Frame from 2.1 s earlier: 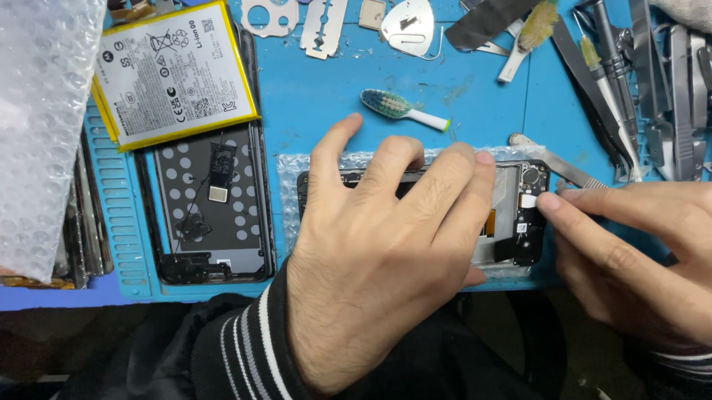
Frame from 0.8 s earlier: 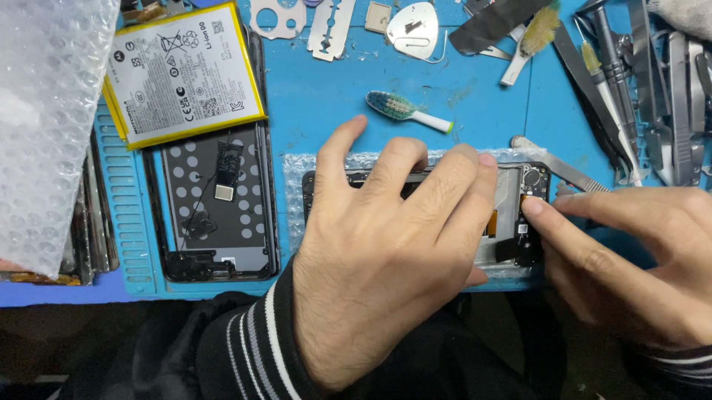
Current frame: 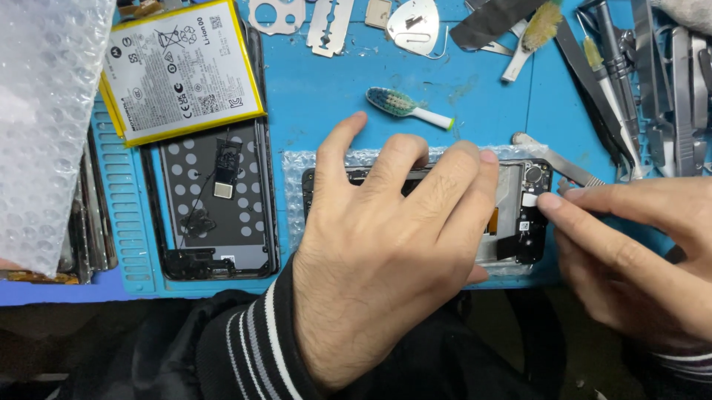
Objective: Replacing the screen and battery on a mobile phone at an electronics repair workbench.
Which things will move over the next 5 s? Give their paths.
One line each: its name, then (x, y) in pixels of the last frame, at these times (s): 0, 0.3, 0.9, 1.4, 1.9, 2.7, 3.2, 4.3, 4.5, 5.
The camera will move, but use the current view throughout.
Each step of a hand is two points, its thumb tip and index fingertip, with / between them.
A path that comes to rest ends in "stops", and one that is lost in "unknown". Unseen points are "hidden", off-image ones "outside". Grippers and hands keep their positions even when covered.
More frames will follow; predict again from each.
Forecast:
left hand: (484, 242)/(486, 147) (485, 250)/(490, 149) (480, 268)/(489, 150) (484, 265)/(495, 148) (485, 225)/(484, 151) (476, 250)/(485, 147) (481, 247)/(484, 149) (480, 256)/(490, 155) (482, 243)/(483, 153) (480, 237)/(481, 152)
right hand: (578, 238)/(547, 200) (573, 231)/(547, 194) (564, 226)/(545, 198) (565, 228)/(546, 196) (570, 232)/(547, 201) (567, 226)/(536, 202) (577, 230)/(554, 199) (558, 230)/(534, 206) (562, 233)/(534, 204) (569, 246)/(548, 208)

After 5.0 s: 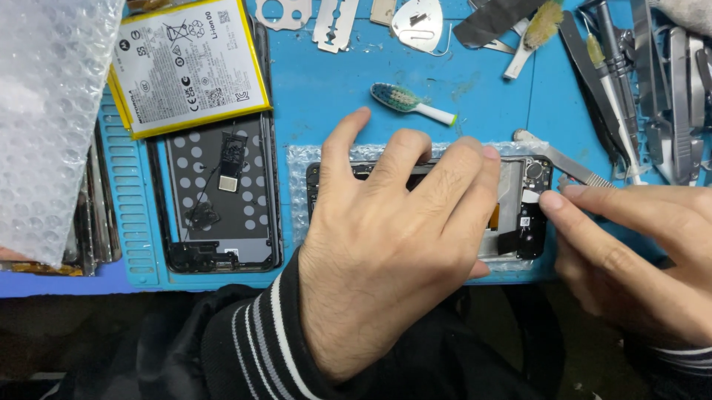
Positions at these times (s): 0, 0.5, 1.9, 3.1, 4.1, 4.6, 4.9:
left hand: (484, 232)/(487, 146) (477, 200)/(486, 143) (502, 216)/(530, 183) (514, 204)/(519, 183) (515, 236)/(565, 185) (533, 227)/(560, 165) (545, 231)/(550, 165)
right hand: (571, 245)/(551, 206) (571, 230)/(548, 199) (560, 218)/(546, 200) (565, 256)/(549, 203) (595, 222)/(580, 197) (580, 227)/(572, 189) (577, 223)/(564, 191)

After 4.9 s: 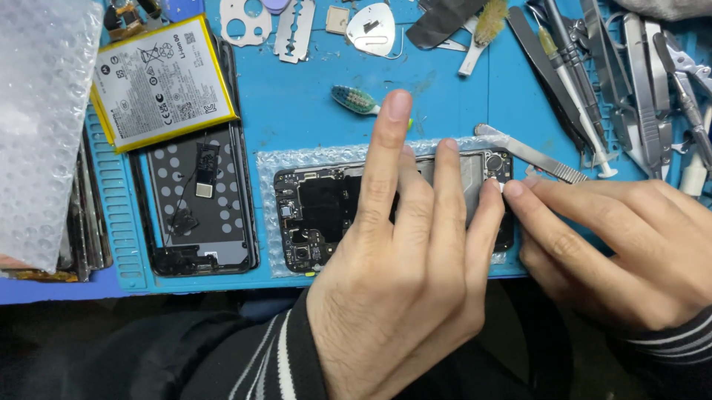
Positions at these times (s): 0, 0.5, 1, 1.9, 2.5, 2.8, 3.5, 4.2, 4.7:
left hand: (483, 229)/(482, 167) (459, 215)/(463, 162) (461, 219)/(465, 182) (471, 201)/(477, 159) (469, 192)/(472, 165) (475, 190)/(475, 164) (454, 223)/(457, 185) (477, 199)/(498, 131) (466, 198)/(509, 130)
right hand: (533, 223)/(514, 193) (535, 231)/(510, 200) (540, 226)/(514, 191) (531, 222)/(511, 190) (529, 220)/(510, 189) (528, 221)/(510, 190) (540, 221)/(519, 189) (527, 221)/(500, 201) (512, 243)/(507, 210)

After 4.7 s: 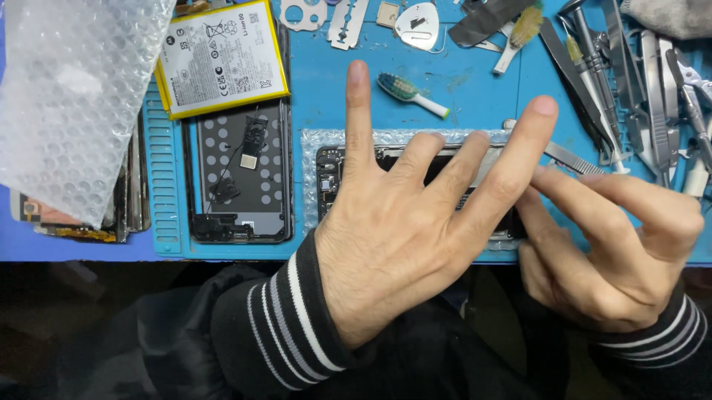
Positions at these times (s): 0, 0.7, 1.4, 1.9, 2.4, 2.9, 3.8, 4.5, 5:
black flex ribbon cable: (458, 201) (458, 201) (460, 200) (502, 224) (566, 198) (488, 196) (461, 204) (448, 206) (449, 206)
left hand: (487, 177)/(537, 103) (368, 244)/(302, 149) (393, 340)/(483, 62) (493, 244)/(579, 105) (480, 322)/(482, 228) (385, 287)/(372, 228) (394, 309)/(376, 222) (392, 292)/(371, 213) (399, 284)/(371, 213)
right hand: (525, 228)/(522, 196) (563, 199)/(531, 179) (451, 236)/(437, 177) (481, 224)/(485, 191) (519, 237)/(601, 161) (484, 227)/(493, 206) (449, 229)/(420, 209) (441, 227)/(419, 205) (443, 225)/(418, 203)

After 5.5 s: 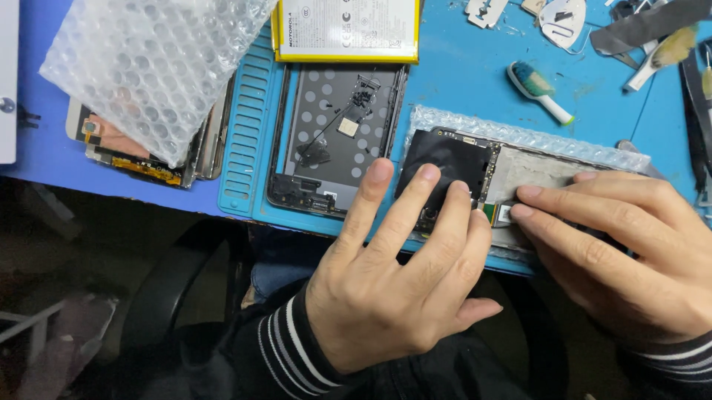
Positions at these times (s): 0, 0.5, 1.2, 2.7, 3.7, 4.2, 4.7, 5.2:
black flex ribbon cable: (542, 218) (542, 219) (537, 219) (539, 220) (538, 219) (554, 237) (575, 251) (674, 366)
left hand: (499, 289)/(486, 209) (498, 289)/(485, 210) (494, 258)/(502, 218) (493, 277)/(484, 211) (475, 252)/(478, 195) (476, 246)/(482, 191) (461, 262)/(482, 205) (502, 297)/(495, 227)
right hand: (537, 234)/(522, 209) (534, 233)/(522, 209) (535, 242)/(522, 216) (535, 237)/(520, 212) (538, 232)/(522, 204) (535, 224)/(525, 202) (562, 240)/(564, 209) (450, 60)/outside

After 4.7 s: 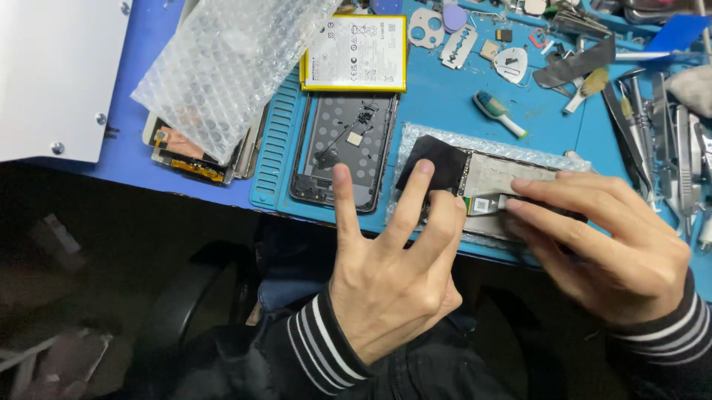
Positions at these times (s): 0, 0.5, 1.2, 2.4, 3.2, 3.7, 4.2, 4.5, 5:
yellow-edged phone battery: (354, 52) (354, 52) (369, 48) outside (684, 333) (673, 221) (561, 218) (540, 218) (533, 217)
black flex ribbon cable: (510, 204) (548, 230) (548, 230) (548, 230) (548, 230) (548, 230) (548, 230) (548, 230) hidden
left hand: (444, 248)/(455, 199) (477, 270)/(465, 211) (471, 296)/(499, 255) (457, 215)/(471, 201) (578, 287)/(599, 267) (563, 317)/(568, 265) (495, 259)/(486, 188) (491, 243)/(474, 185) (490, 235)/(481, 177)
right hand: (522, 232)/(517, 203) (423, 97)/(412, 25) (393, 82)/(378, 2) outside outside/(590, 262) (652, 285)/(678, 196) (573, 274)/(566, 213) (555, 274)/(545, 210) (546, 274)/(535, 212)

